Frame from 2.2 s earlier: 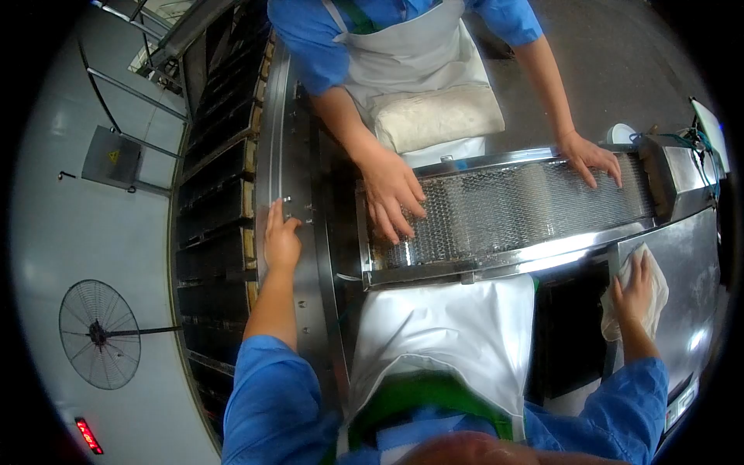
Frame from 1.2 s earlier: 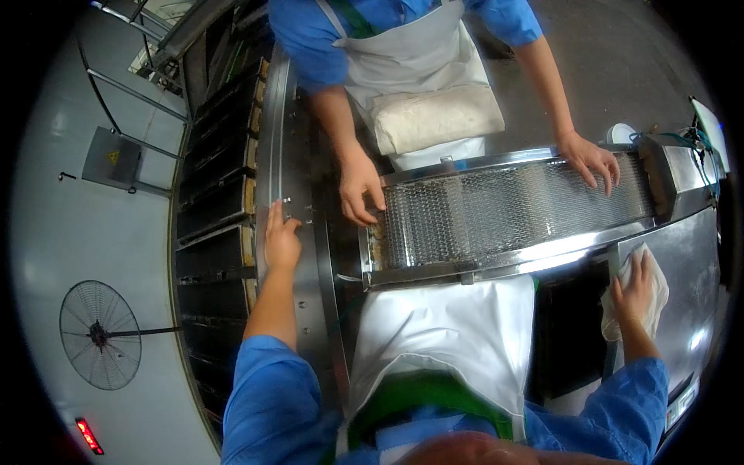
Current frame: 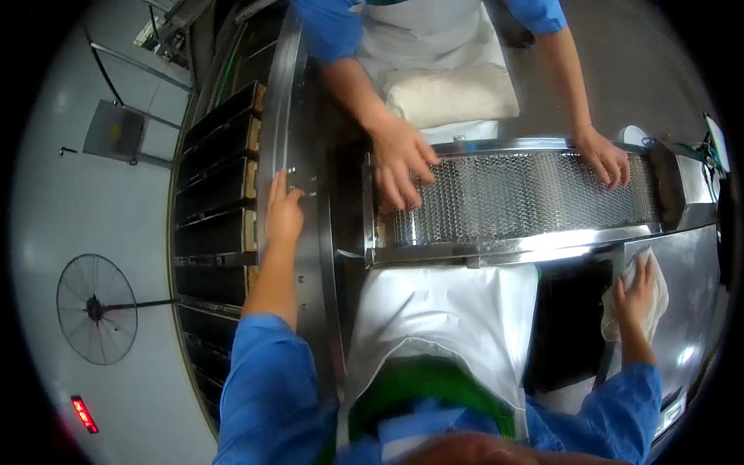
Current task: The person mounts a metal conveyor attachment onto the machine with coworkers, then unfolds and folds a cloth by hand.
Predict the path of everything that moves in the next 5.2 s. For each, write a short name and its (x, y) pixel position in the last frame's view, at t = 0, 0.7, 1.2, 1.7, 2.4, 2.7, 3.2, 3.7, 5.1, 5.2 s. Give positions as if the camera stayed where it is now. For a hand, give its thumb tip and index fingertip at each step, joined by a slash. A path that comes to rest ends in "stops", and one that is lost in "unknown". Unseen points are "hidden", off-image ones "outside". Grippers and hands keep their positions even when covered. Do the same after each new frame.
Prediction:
left hand: (291, 205)/(299, 196) (297, 188)/(289, 168) (297, 191)/(290, 167) (295, 188)/(297, 171) (296, 188)/(299, 175) (294, 188)/(301, 178) stops

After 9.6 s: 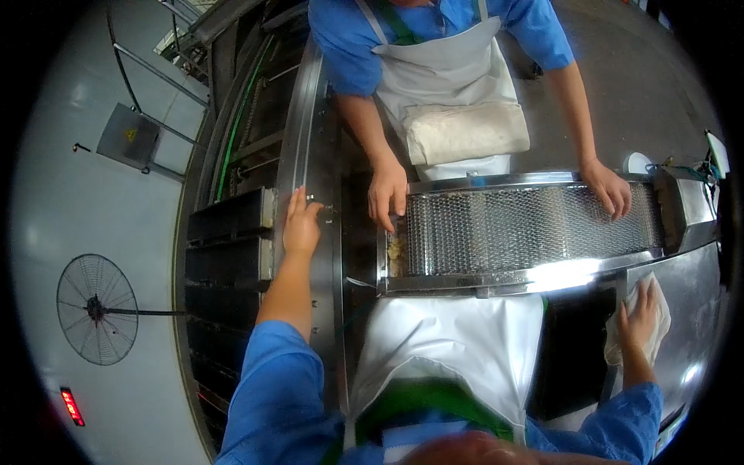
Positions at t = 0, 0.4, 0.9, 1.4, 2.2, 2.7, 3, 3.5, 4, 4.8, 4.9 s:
right hand: (627, 308)/(645, 282) (627, 308)/(646, 281) (627, 309)/(646, 281) (627, 307)/(646, 282) (626, 309)/(646, 282) (624, 309)/(646, 282) (623, 312)/(645, 285) (614, 324)/(641, 284) (617, 318)/(639, 284) (621, 311)/(637, 285) (620, 310)/(637, 284)

